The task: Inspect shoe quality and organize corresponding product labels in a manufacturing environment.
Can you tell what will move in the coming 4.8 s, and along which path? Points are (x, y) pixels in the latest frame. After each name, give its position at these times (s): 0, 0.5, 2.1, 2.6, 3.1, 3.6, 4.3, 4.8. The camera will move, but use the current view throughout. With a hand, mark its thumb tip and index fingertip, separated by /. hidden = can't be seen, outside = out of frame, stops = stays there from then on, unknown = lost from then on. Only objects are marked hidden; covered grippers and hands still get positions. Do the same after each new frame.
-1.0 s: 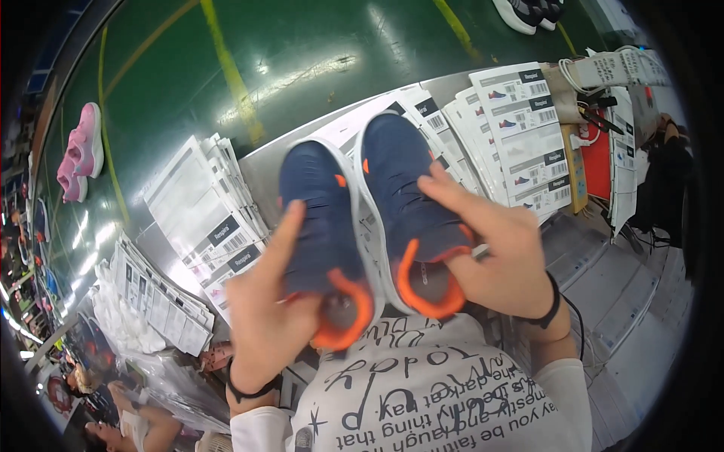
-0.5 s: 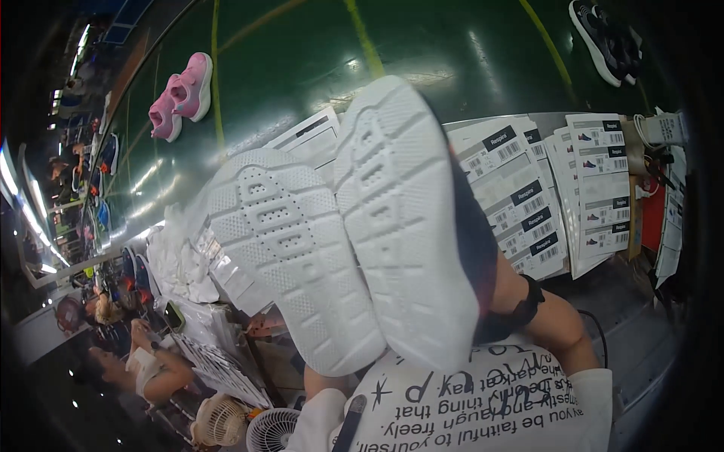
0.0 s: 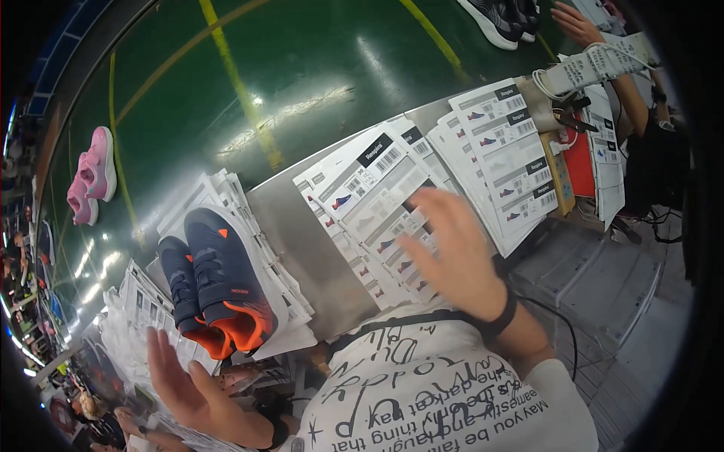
bunch of printed label sheets: (373, 209) (373, 209) (386, 329) (373, 332) (373, 331) (337, 312) (347, 294) (380, 224)
mostly empty label backing sheet: hidden hidden (402, 196) (402, 196) (402, 196) (406, 197) (383, 216) hidden
single shoe label sticker: hidden hidden (430, 266) (426, 265) (431, 264) (437, 263) (486, 243) (554, 230)
left hand: (208, 355)/(167, 329) (353, 280)/(294, 230) (381, 294)/(366, 316) (364, 302)/(338, 316) (352, 289)/(340, 311) (302, 255)/(312, 291) (307, 255)/(327, 277) (365, 247)/(360, 211)
right hand: (404, 247)/(416, 201) (459, 227)/(468, 204) (456, 248)/(460, 238) (446, 263)/(457, 243) (448, 290)/(447, 282) (490, 281)/(496, 275) (514, 238)/(515, 222) (592, 223)/(606, 203)

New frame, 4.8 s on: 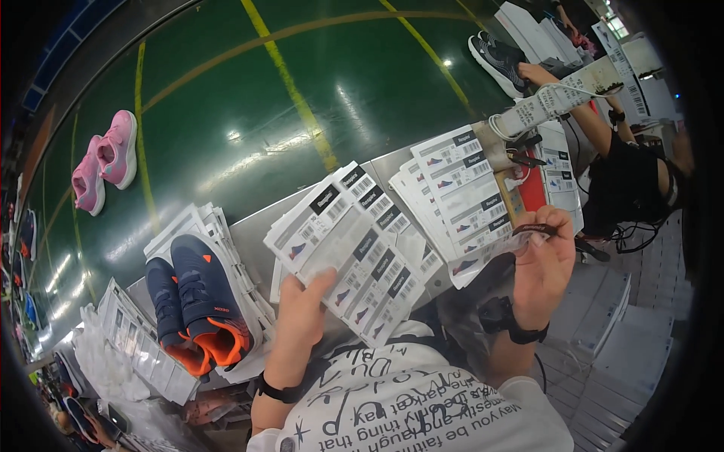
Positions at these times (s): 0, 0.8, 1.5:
navy and orange sneaker: (167, 311) (170, 316) (593, 196)
navy and orange sneaker: (212, 298) (205, 299) (590, 246)
single shoe label sticker: (496, 250) (211, 290) (610, 262)
left hand: (332, 276)/(327, 246) (255, 347)/(219, 343) (548, 281)/(545, 258)
right hand: (533, 240)/(546, 222) (209, 303)/(208, 241) (571, 295)/(574, 288)

